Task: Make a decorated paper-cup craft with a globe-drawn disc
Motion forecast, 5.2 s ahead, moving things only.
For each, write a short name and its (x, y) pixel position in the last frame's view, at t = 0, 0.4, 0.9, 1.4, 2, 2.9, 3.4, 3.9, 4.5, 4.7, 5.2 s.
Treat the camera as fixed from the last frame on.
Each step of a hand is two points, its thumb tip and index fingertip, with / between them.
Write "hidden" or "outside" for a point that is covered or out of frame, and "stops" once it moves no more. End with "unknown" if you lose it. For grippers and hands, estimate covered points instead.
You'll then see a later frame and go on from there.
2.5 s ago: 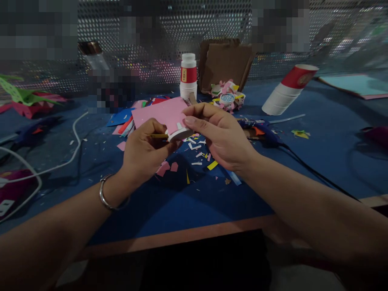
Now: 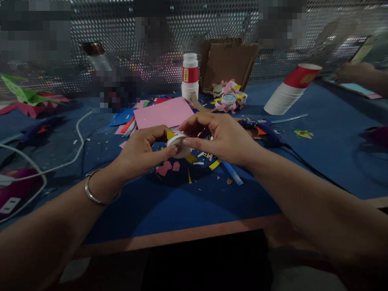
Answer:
white paper cup base with yellow strip: (179, 145) (176, 138) (179, 137) (186, 144) (189, 146) (190, 147) (190, 147) (189, 148) (190, 150) (186, 146) (185, 145)
dark blue hot glue gun: (262, 129) (259, 126) (258, 125) (258, 118) (237, 116) (234, 117) (234, 117) (234, 118) (235, 116) (242, 110) (237, 114)
left hand: (185, 150)/(176, 148) (181, 144)/(172, 140) (184, 145)/(174, 140) (186, 151)/(180, 145) (183, 152)/(179, 147) (184, 154)/(183, 151) (184, 154)/(182, 151) (184, 154)/(182, 152) (186, 155)/(183, 153) (184, 152)/(178, 145) (187, 151)/(175, 147)
right hand: (179, 144)/(180, 136) (237, 120)/(236, 113) (253, 134)/(266, 123) (256, 128)/(268, 118) (241, 134)/(254, 121) (243, 134)/(258, 131) (246, 132)/(258, 132) (245, 132)/(259, 132) (246, 131)/(260, 135) (248, 127)/(265, 128) (246, 131)/(262, 132)

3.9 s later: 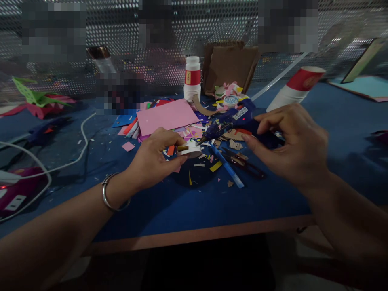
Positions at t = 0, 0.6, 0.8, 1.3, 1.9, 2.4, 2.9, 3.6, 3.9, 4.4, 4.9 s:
white paper cup base with yellow strip: (190, 150) (191, 152) (187, 148) (186, 146) (187, 147) (186, 147) (187, 147) (182, 140) (176, 134) (163, 124) (165, 124)
dark blue hot glue gun: (235, 120) (236, 119) (243, 113) (238, 117) (237, 119) (237, 118) (238, 118) (258, 127) (257, 129) (254, 133) (254, 133)
left hand: (185, 156)/(184, 153) (187, 157)/(184, 155) (185, 153)/(179, 147) (188, 152)/(177, 148) (188, 153)/(178, 148) (185, 154)/(177, 149) (191, 156)/(177, 150) (189, 151)/(173, 142) (184, 144)/(167, 133) (176, 130)/(155, 124) (177, 132)/(157, 124)
right hand: (246, 135)/(260, 135) (247, 133)/(261, 138) (249, 130)/(267, 131) (247, 134)/(264, 135) (246, 133)/(262, 139) (248, 132)/(264, 140) (248, 133)/(261, 140) (256, 136)/(271, 132) (245, 135)/(255, 132) (178, 166)/(176, 159) (179, 166)/(176, 164)

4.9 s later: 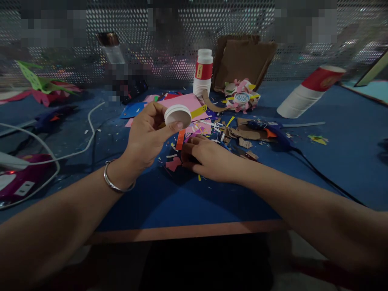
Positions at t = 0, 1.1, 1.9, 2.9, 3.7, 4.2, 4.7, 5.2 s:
white paper cup base with yellow strip: (178, 116) (178, 115) (178, 116) (176, 116) (186, 134) (190, 138) (190, 139) (192, 142)
small pink paper petal: (177, 161) (177, 161) (177, 161) (189, 154) (201, 137) (203, 140) (203, 141) (203, 144)
left hand: (190, 125)/(169, 117) (187, 125)/(170, 117) (185, 125)/(169, 117) (187, 125)/(167, 117) (185, 140)/(186, 134) (186, 144)/(189, 139) (183, 144)/(189, 140) (186, 147)/(190, 144)
right hand: (187, 161)/(184, 159) (181, 160)/(176, 160) (180, 160)/(173, 157) (190, 157)/(188, 156) (202, 139)/(207, 141) (203, 141)/(209, 144) (201, 143)/(207, 144) (201, 145)/(206, 145)

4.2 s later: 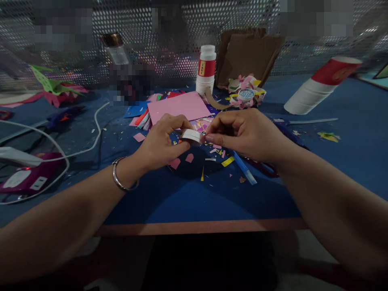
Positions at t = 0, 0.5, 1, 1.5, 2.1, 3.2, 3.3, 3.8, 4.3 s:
white paper cup base with yellow strip: (192, 136) (192, 137) (194, 140) (194, 142) (193, 143) (194, 146) (194, 143) (196, 139) (195, 139)
small pink paper petal: (204, 138) (204, 139) (204, 142) (204, 144) (204, 145) (205, 148) (205, 144) (206, 136) (203, 138)
left hand: (188, 142)/(190, 137) (185, 143)/(190, 138) (187, 145)/(192, 142) (189, 147)/(192, 144) (190, 148)/(192, 144) (190, 151)/(192, 147) (190, 148)/(193, 144) (187, 143)/(193, 141) (191, 143)/(191, 143)
right hand: (204, 139)/(210, 142) (202, 141)/(208, 142) (202, 143)/(207, 143) (201, 145)/(208, 144) (202, 148)/(203, 145) (202, 149)/(205, 150) (202, 146)/(204, 144) (202, 136)/(204, 132) (201, 141)/(201, 137)

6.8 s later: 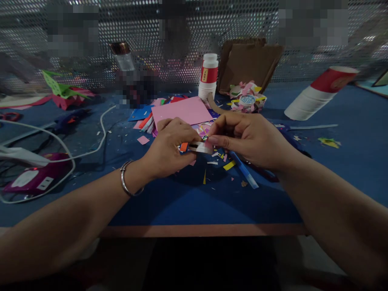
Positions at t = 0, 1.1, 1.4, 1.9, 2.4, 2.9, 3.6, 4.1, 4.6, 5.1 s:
small pink paper petal: (209, 146) (209, 150) (210, 152) (209, 151) (210, 151) (208, 149) (199, 136) (195, 133) stops
left hand: (192, 151)/(195, 151) (198, 155)/(199, 152) (196, 154)/(198, 152) (195, 156)/(198, 153) (195, 154)/(196, 154) (198, 156)/(195, 152) (202, 152)/(196, 146) (203, 150)/(191, 145) (205, 152)/(190, 146) (207, 154)/(192, 146)
right hand: (201, 144)/(211, 141) (203, 148)/(212, 149) (203, 148)/(214, 148) (202, 150)/(214, 150) (201, 149)/(212, 147) (200, 152)/(211, 147) (206, 129)/(213, 127) (203, 142)/(204, 132) (203, 141)/(204, 127) (206, 135)/(213, 137)

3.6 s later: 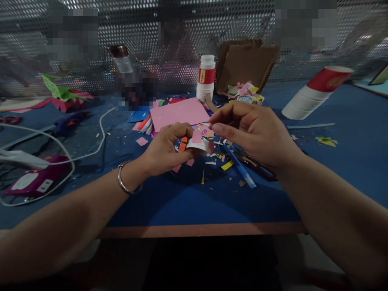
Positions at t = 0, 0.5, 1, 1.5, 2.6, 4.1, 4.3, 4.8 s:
white paper cup base with yellow strip: (198, 146) (198, 145) (199, 145) (199, 146) (199, 148) (200, 150) (200, 150) (193, 134)
small pink paper petal: (196, 137) (192, 134) (191, 135) (191, 134) (191, 135) (203, 141) (203, 140) (207, 127)
left hand: (199, 153)/(194, 146) (201, 150)/(189, 145) (203, 153)/(188, 147) (204, 155)/(190, 147) (205, 157)/(186, 149) (194, 156)/(195, 152) (196, 155)/(193, 151) (200, 140)/(184, 133)
right hand: (203, 130)/(210, 128) (200, 143)/(201, 133) (200, 143)/(201, 129) (202, 136)/(210, 138) (202, 138)/(210, 141) (196, 152)/(199, 140) (196, 150)/(198, 140) (203, 130)/(206, 122)

